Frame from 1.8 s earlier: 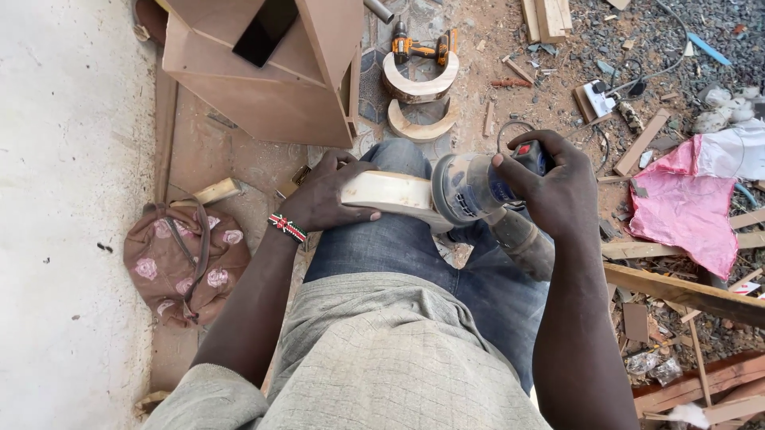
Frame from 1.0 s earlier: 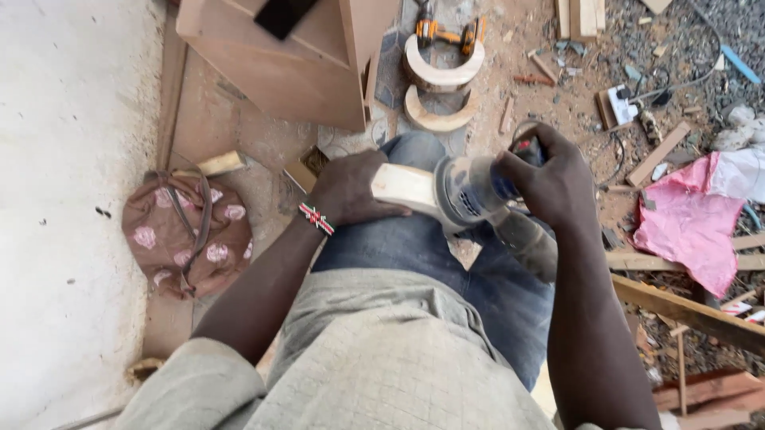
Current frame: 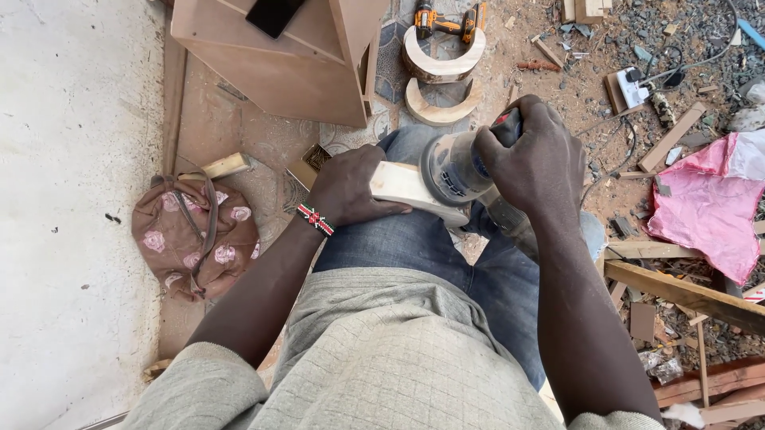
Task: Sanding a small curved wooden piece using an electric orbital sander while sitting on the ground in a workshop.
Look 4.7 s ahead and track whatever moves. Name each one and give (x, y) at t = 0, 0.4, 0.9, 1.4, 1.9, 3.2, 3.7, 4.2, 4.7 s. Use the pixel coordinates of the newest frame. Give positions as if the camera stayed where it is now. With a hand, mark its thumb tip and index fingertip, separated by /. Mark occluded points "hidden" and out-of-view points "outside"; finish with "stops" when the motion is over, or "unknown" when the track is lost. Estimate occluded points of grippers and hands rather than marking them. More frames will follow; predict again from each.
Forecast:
blue and grey orbital sander: (466, 165) (455, 161) (448, 161) (457, 152) (449, 163) (454, 152) (444, 162) (440, 156) (449, 150)
right hand: (485, 137)/(508, 123) (474, 136)/(498, 120) (465, 133)/(491, 117) (472, 128)/(497, 111) (467, 131)/(489, 113) (468, 126)/(493, 106) (462, 130)/(485, 108) (455, 120)/(479, 96) (465, 112)/(483, 87)

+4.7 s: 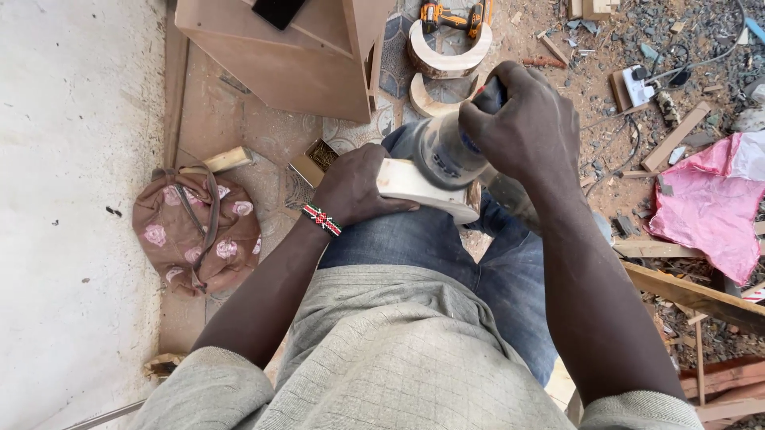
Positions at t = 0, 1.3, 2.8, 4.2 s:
blue and grey orbital sander: (457, 146) (488, 160) (465, 157) (471, 160)
right hand: (473, 108)/(492, 84) (503, 127)/(522, 104) (481, 117)/(504, 97) (490, 125)/(515, 106)

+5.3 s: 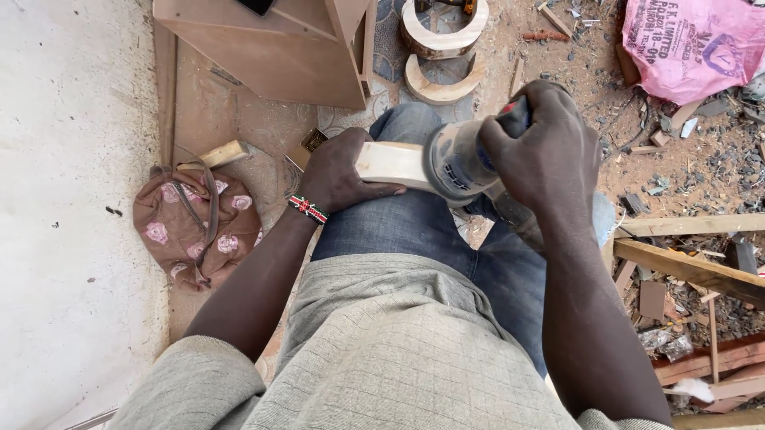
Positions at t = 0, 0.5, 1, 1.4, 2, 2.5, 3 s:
blue and grey orbital sander: (469, 156) (437, 144) (466, 139) (476, 141) (488, 150) (483, 149) (466, 154)
right hand: (492, 126)/(513, 112) (452, 107)/(480, 83) (496, 103)/(521, 82) (501, 101)/(521, 85) (516, 115)/(533, 97) (514, 115)/(530, 100) (488, 117)/(502, 95)

